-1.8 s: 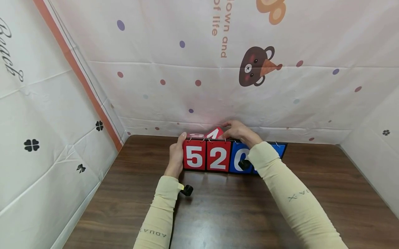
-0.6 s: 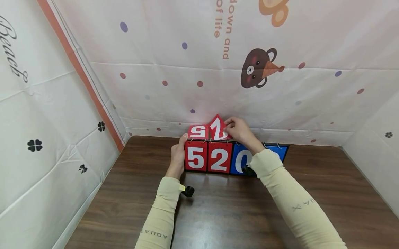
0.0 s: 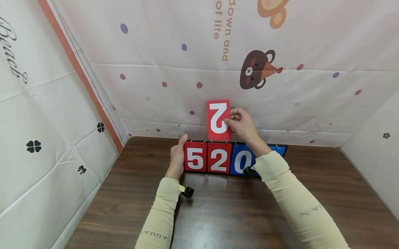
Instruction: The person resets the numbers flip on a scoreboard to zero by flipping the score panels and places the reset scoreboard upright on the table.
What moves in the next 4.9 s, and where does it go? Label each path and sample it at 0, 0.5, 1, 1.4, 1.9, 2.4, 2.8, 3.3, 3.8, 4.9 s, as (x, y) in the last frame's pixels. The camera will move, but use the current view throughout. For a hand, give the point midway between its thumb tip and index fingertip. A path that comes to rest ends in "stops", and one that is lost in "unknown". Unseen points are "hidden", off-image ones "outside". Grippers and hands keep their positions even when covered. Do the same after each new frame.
red flip card numbered 2 and 1: (219, 120) (216, 126) (215, 137) (216, 150) (217, 156) (220, 152) (219, 162) (219, 161) (219, 159) (218, 157)
right hand: (228, 117) (221, 120) (219, 141) (220, 163) (221, 172) (227, 166) (223, 182) (220, 181) stops

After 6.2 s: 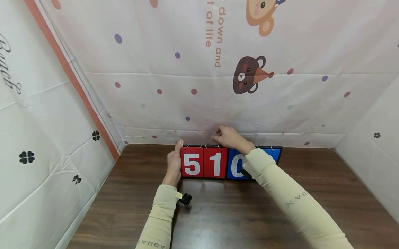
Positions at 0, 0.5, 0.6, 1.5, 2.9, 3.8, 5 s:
red flip card numbered 1 and 0: hidden hidden hidden hidden (213, 132) (216, 125) (212, 162)
right hand: (215, 137) (214, 143) (212, 143) (212, 144) (219, 130) (225, 114) (218, 181)

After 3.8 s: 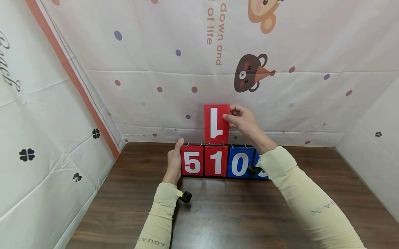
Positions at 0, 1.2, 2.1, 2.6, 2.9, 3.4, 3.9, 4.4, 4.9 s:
red flip card numbered 1 and 0: (217, 124) (213, 160) (216, 165) (215, 163) stops
right hand: (226, 112) (218, 180) (221, 187) (217, 182) (217, 182) (219, 183) (208, 171) (205, 138) (196, 138)

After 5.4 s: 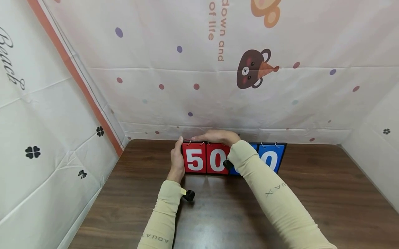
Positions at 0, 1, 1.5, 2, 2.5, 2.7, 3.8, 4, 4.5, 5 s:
red flip card numbered 5 and 4: hidden (196, 133) (196, 131) (195, 129) (194, 120) (192, 121) (193, 157) (194, 160) stops
right hand: (197, 139) (205, 130) (206, 131) (205, 134) (203, 119) (199, 117) (195, 171) (197, 178) stops

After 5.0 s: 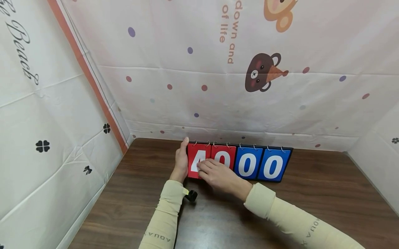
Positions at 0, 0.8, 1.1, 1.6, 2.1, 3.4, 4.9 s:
right hand: (203, 178) (199, 174) (196, 160) (202, 139) (201, 142) (201, 140) (201, 144)

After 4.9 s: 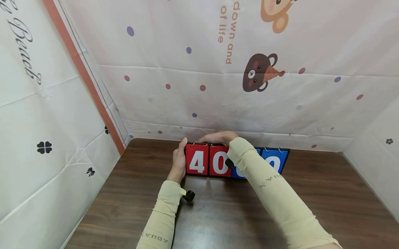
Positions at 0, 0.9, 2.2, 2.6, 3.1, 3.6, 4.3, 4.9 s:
red flip card numbered 4 and 3: hidden hidden (200, 126) (198, 122) (197, 127) (198, 140) (200, 161) (199, 164)
right hand: (199, 144) (198, 141) (210, 117) (210, 108) (203, 123) (205, 142) (205, 177) (204, 182)

